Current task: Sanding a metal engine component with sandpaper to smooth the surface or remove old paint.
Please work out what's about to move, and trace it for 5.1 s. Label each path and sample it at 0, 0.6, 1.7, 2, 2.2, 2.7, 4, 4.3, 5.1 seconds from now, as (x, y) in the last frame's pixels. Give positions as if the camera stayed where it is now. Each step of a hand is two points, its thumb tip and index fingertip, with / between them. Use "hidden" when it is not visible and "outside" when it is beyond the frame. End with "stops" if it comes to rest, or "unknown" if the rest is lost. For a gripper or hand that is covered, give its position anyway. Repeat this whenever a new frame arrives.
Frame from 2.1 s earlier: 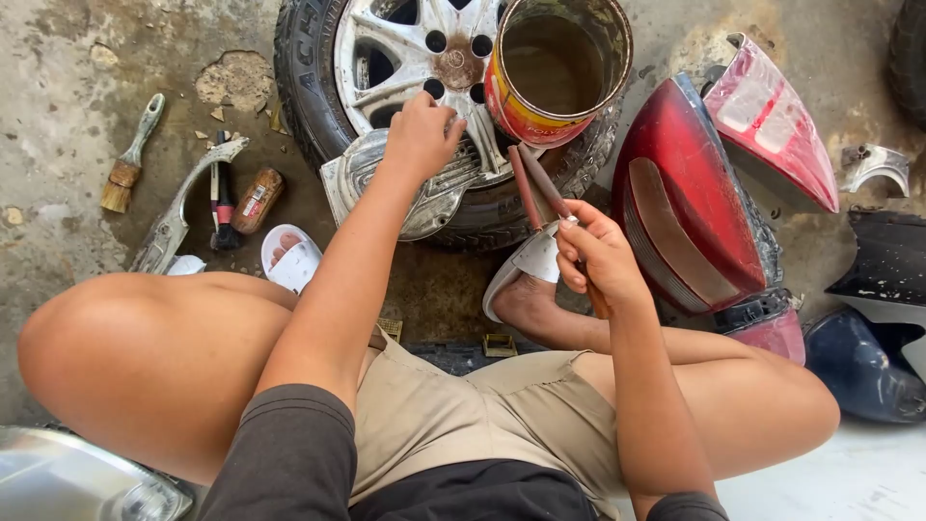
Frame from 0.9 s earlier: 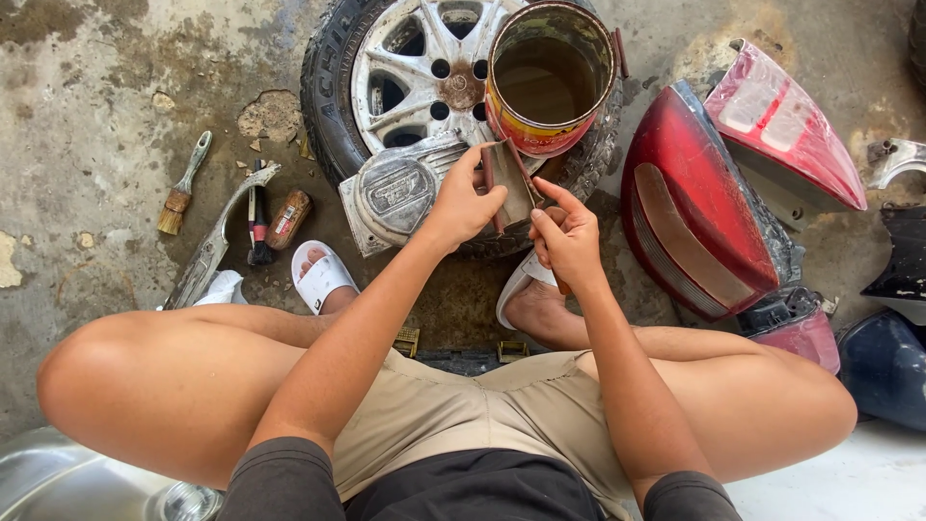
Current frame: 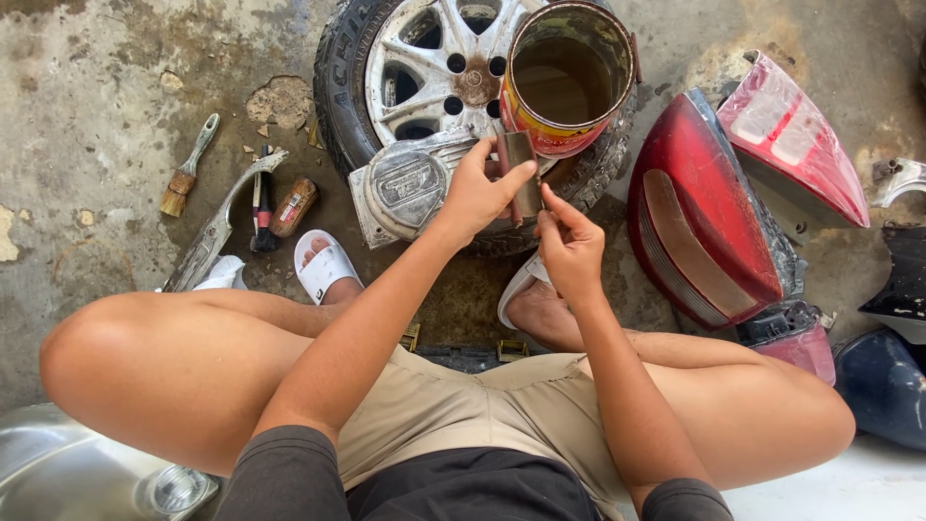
silver finned metal engine cover: (415, 185) (415, 185) (415, 185) (415, 185) (415, 185) (415, 185) (431, 188) (426, 197) (440, 209)
reddish-brown sandpaper sheet: (518, 174) (514, 177) (518, 195) (519, 193) (514, 199) (509, 205) (537, 203) (544, 198) (534, 194)
orange-handled screwdriver: (553, 253) (541, 271) (531, 271) (541, 273) (545, 278) hidden (551, 282) (553, 277) (547, 283)
left hand: (533, 165)/(519, 144) (526, 169)/(518, 173) (541, 185)/(540, 187) (532, 171)/(540, 168) (524, 179)/(526, 176) (499, 184)/(487, 163) (467, 149)/(438, 130) (463, 163)/(436, 145) (451, 178)/(421, 149)
right hand: (545, 216)/(547, 189) (537, 216)/(531, 207) (521, 225)/(531, 226) (538, 215)/(529, 220) (530, 219)/(528, 213) (529, 221)/(529, 199) (533, 222)/(531, 224) (546, 206)/(536, 216) (539, 208)/(527, 203)

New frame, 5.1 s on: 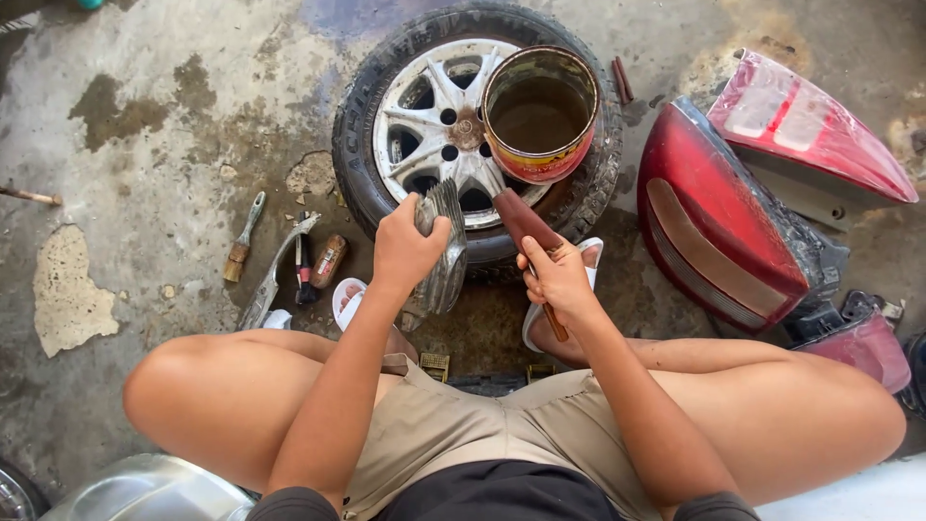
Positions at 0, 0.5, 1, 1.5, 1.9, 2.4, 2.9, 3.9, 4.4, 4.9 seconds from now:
reddish-brown sandpaper sheet: (524, 224) (520, 218) (513, 213) (515, 215) (505, 221) (498, 221) (505, 211) (516, 216) (503, 225) (504, 220)
orange-handled screwdriver: (547, 308) (542, 304) (530, 304) (527, 302) (521, 312) (515, 314) (525, 304) (523, 309) (517, 323) (512, 316)
left hand: (439, 221)/(416, 199) (413, 203)/(408, 186) (479, 223)/(468, 216) (486, 224)/(469, 222) (475, 214)/(458, 213) (471, 211)/(453, 211) (477, 219)/(458, 218) (477, 216)/(460, 221) (461, 199)/(448, 212) (465, 201)/(444, 221)
right hand: (530, 237)/(519, 233) (525, 234)/(516, 228) (518, 229)/(511, 222) (513, 229)/(506, 210) (500, 236)/(495, 215) (493, 234)/(489, 219) (503, 228)/(498, 216) (514, 233)/(506, 220) (502, 242)/(497, 227) (499, 239)/(497, 222)

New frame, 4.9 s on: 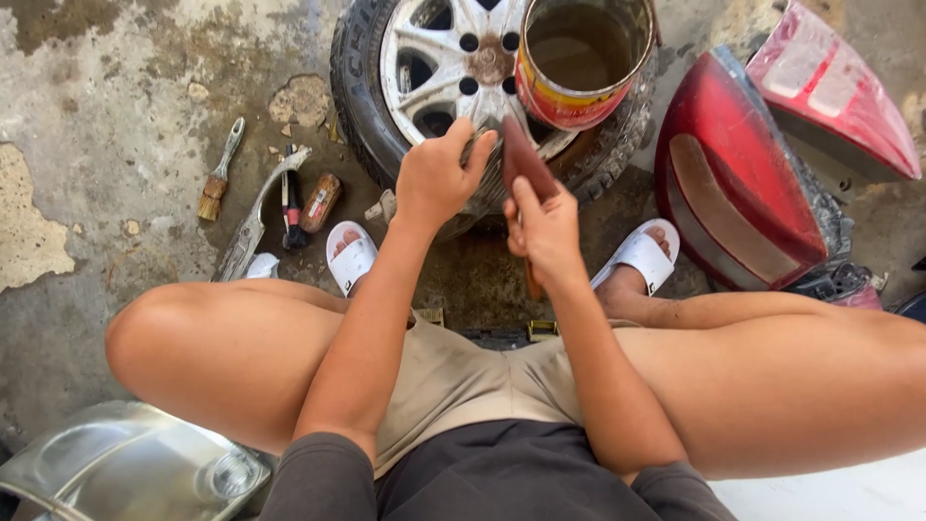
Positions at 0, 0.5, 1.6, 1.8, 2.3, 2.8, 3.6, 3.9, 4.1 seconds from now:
reddish-brown sandpaper sheet: (525, 159) (523, 161) (540, 159) (525, 168) (522, 175) (522, 178) (523, 173) (538, 164) (520, 171)
left hand: (489, 133)/(462, 156) (494, 128)/(466, 151) (517, 155)/(486, 168) (503, 138)/(473, 155) (500, 138)/(470, 158) (498, 139)/(468, 163) (499, 145)/(471, 163) (512, 158)/(479, 174) (500, 150)/(472, 165)
right hand: (519, 180)/(517, 162) (518, 182)/(516, 168) (536, 174)/(531, 154) (521, 186)/(518, 169) (518, 191)/(515, 173) (517, 197)/(513, 175) (519, 189)/(516, 175) (531, 182)/(526, 167) (517, 186)/(509, 179)

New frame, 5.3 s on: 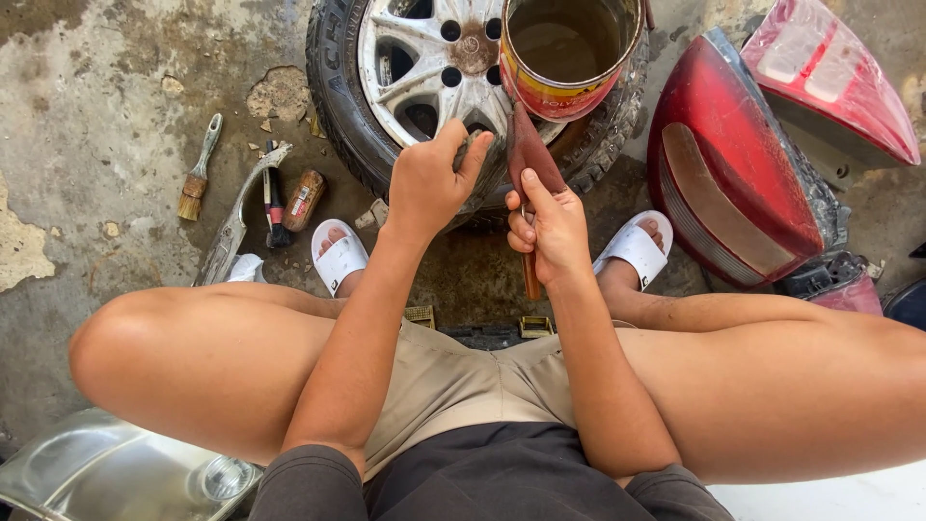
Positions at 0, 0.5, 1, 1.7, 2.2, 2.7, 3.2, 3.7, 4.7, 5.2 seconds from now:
reddish-brown sandpaper sheet: (531, 152) (527, 160) (534, 168) (533, 171) (530, 169) (532, 164) (532, 160) (534, 160) (537, 147) (534, 151)
orange-handled screwdriver: (530, 260) (525, 261) (533, 266) (530, 265) (530, 263) (533, 259) (532, 255) (538, 252) (539, 239) (536, 243)
left hand: (487, 134)/(456, 163) (498, 144)/(462, 164) (508, 143)/(471, 158) (507, 147)/(471, 157) (504, 145)/(468, 159) (507, 141)/(472, 155) stops
right hand: (532, 170)/(520, 171) (522, 176)/(515, 158) (529, 185)/(527, 163) (527, 185)/(523, 165) (525, 184)/(521, 166) (527, 179)/(522, 166) (527, 173)/(524, 154) (530, 172)/(527, 153) (533, 160)/(529, 141) (530, 166)/(526, 150)

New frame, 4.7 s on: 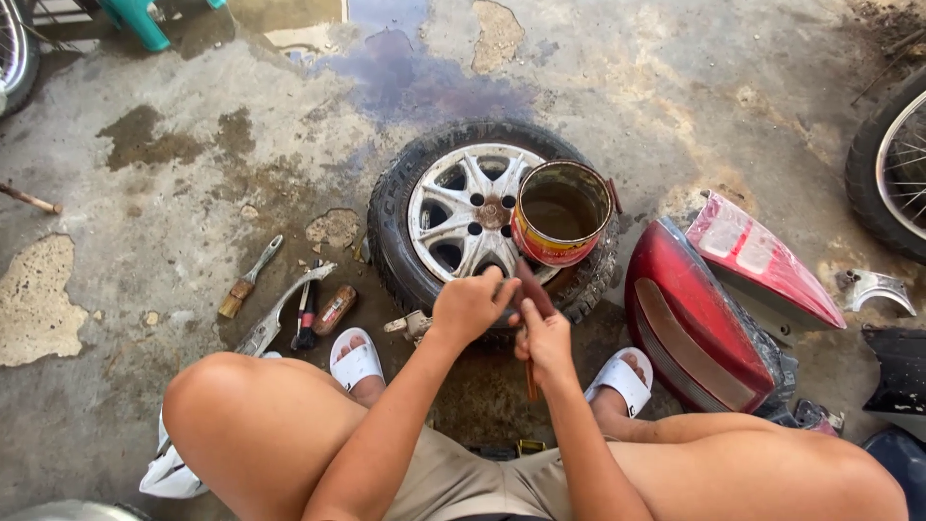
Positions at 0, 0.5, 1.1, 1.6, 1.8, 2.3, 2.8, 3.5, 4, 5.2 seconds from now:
reddish-brown sandpaper sheet: (530, 292) (527, 296) (536, 296) (536, 291) (610, 281) (529, 296) stops
orange-handled screwdriver: (530, 366) (527, 371) (529, 372) (529, 369) (576, 368) (527, 378) stops
left hand: (513, 281)/(486, 292) (509, 281)/(483, 289) (520, 293)/(493, 298) (515, 292)/(488, 304) (485, 273)/(460, 288) (486, 272)/(461, 283) (508, 287)/(481, 295) (510, 285)/(483, 293) (511, 285)/(484, 293) (518, 289)/(491, 297)
right hand: (526, 301)/(523, 288) (523, 307)/(520, 294) (531, 307)/(531, 288) (533, 302)/(530, 287) (608, 297)/(597, 298) (529, 312)/(519, 310) (525, 312)/(521, 290) (527, 310)/(519, 307) (526, 309)/(519, 311) (527, 314)/(523, 301)

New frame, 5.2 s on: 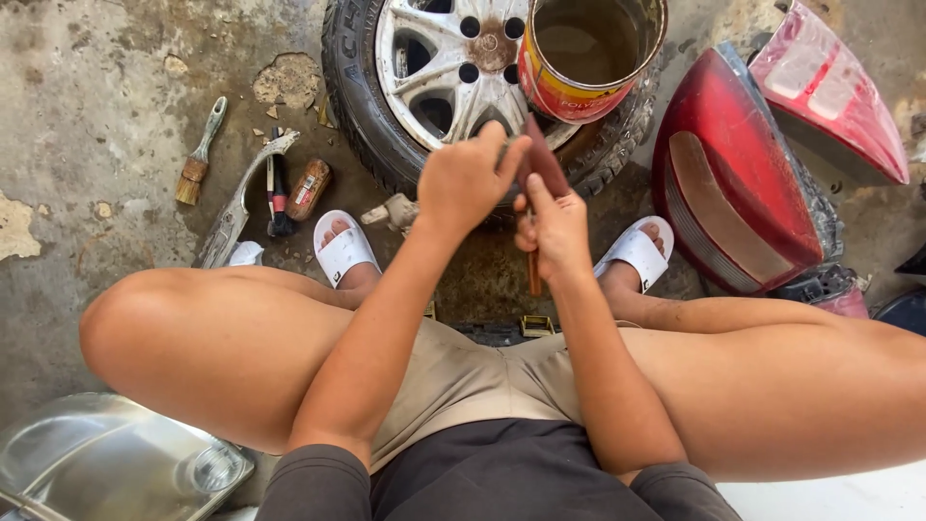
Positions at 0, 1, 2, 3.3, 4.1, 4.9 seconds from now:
silver finned metal engine cover: (456, 191) (455, 185) (447, 182) (455, 169) stops
reddish-brown sandpaper sheet: (541, 159) (539, 162) (531, 164) (544, 155) (528, 157) (522, 161)
left hand: (527, 145)/(491, 157) (523, 142)/(486, 156) (516, 140)/(478, 151) (469, 114)/(438, 142) (481, 117)/(449, 139) (482, 117)/(450, 139)
right hand: (537, 176)/(532, 159) (532, 180)/(529, 162) (529, 182)/(521, 169) (546, 172)/(533, 178) (531, 175)/(515, 172) (522, 180)/(512, 182)

